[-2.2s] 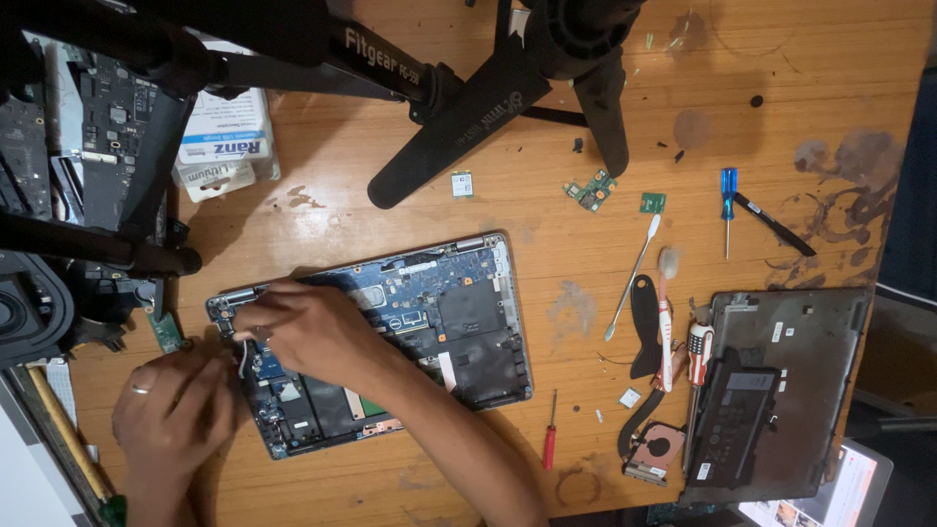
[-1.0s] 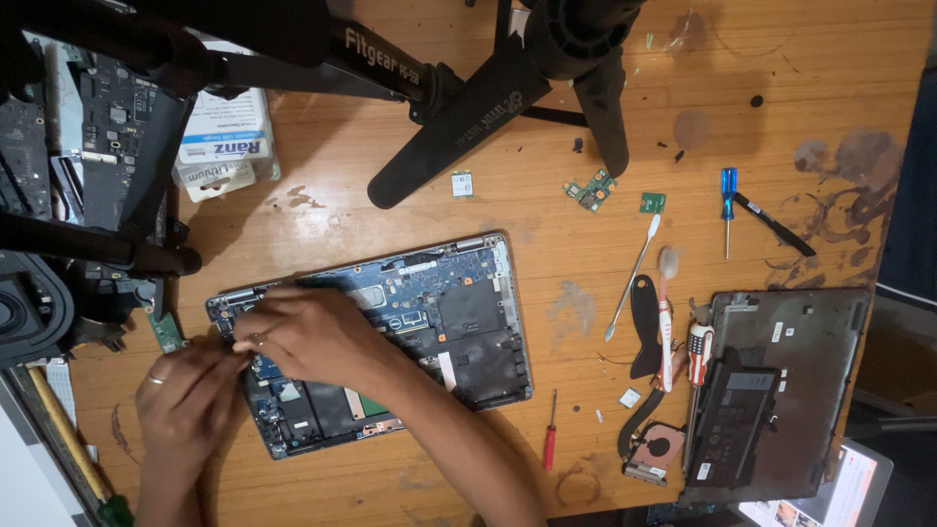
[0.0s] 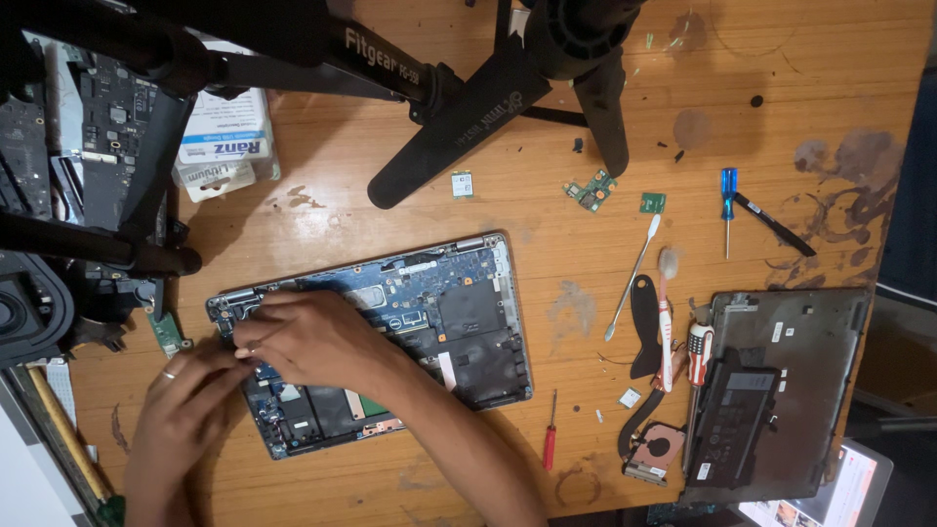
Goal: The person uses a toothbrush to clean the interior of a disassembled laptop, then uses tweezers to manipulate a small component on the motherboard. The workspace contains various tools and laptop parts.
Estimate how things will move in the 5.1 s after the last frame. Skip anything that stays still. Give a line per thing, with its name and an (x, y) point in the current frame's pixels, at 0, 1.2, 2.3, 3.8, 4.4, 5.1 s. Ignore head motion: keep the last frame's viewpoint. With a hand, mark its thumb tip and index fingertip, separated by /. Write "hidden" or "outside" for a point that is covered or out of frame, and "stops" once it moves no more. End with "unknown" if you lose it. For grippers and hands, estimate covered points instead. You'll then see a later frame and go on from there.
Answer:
small white wireless card: (630, 398) (630, 398) (617, 396) (255, 370) (261, 372) (265, 372)
metal tweezers: (249, 353) hidden (554, 391) stops
left hand: (227, 393)/(246, 362) (236, 366)/(233, 349) (217, 370)/(212, 350) (249, 384)/(247, 362) (249, 391)/(247, 365) (250, 390)/(258, 368)
right hand: (253, 352)/(259, 352) (439, 451)/(434, 441) (619, 410)/(627, 392) (310, 362)/(279, 336) (312, 363)/(281, 347) (307, 364)/(280, 353)

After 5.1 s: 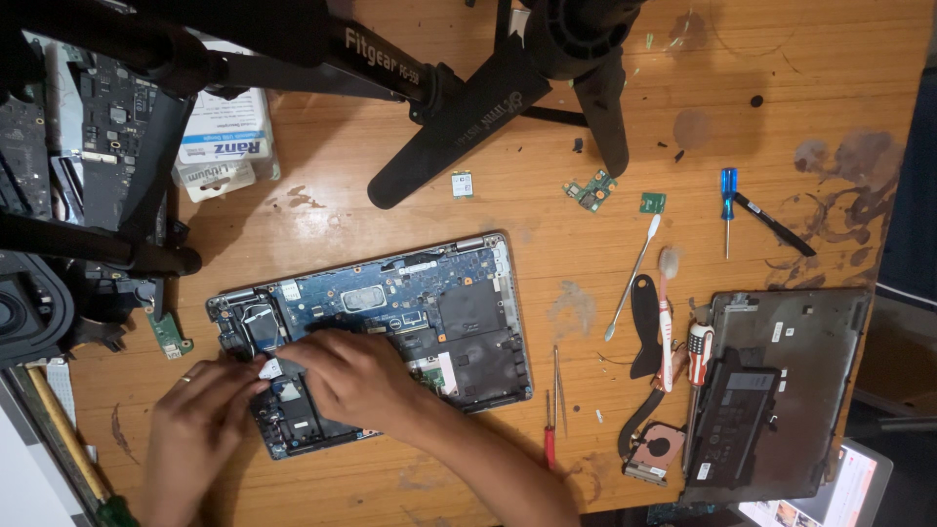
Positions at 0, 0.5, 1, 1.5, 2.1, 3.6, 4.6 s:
metal tweezers: (559, 389) (559, 389) (559, 389) (559, 389) (559, 389) (270, 378) hidden
left hand: (256, 387)/(264, 365) (218, 390)/(212, 356) (226, 373)/(255, 347) (225, 363)/(255, 347) (236, 375)/(250, 361) (229, 364)/(230, 343) (256, 384)/(253, 369)
right hand: (313, 361)/(287, 351) (298, 367)/(273, 366) (282, 391)/(262, 377) (287, 395)/(266, 380) (388, 437)/(380, 411) (273, 383)/(276, 367) (456, 425)/(466, 410)

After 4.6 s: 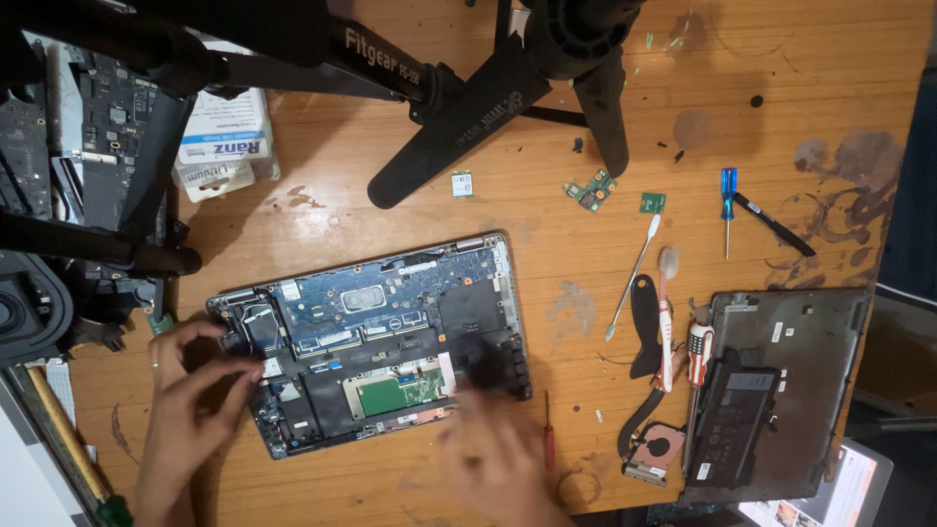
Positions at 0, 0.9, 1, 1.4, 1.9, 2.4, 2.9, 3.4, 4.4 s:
left hand: (259, 385)/(256, 370) (263, 382)/(258, 367) (259, 382)/(256, 366) (231, 380)/(226, 372) (229, 378)/(235, 357) (242, 377)/(236, 354) (242, 378)/(238, 353) (237, 377)/(238, 357) (249, 381)/(249, 360)
right hand: (460, 426)/(470, 410) (600, 424)/(608, 410) (600, 424)/(607, 410) (590, 439)/(592, 426) (294, 412)/(269, 375) (281, 414)/(276, 369) (281, 408)/(276, 366) (289, 405)/(275, 365) (299, 400)/(276, 366)

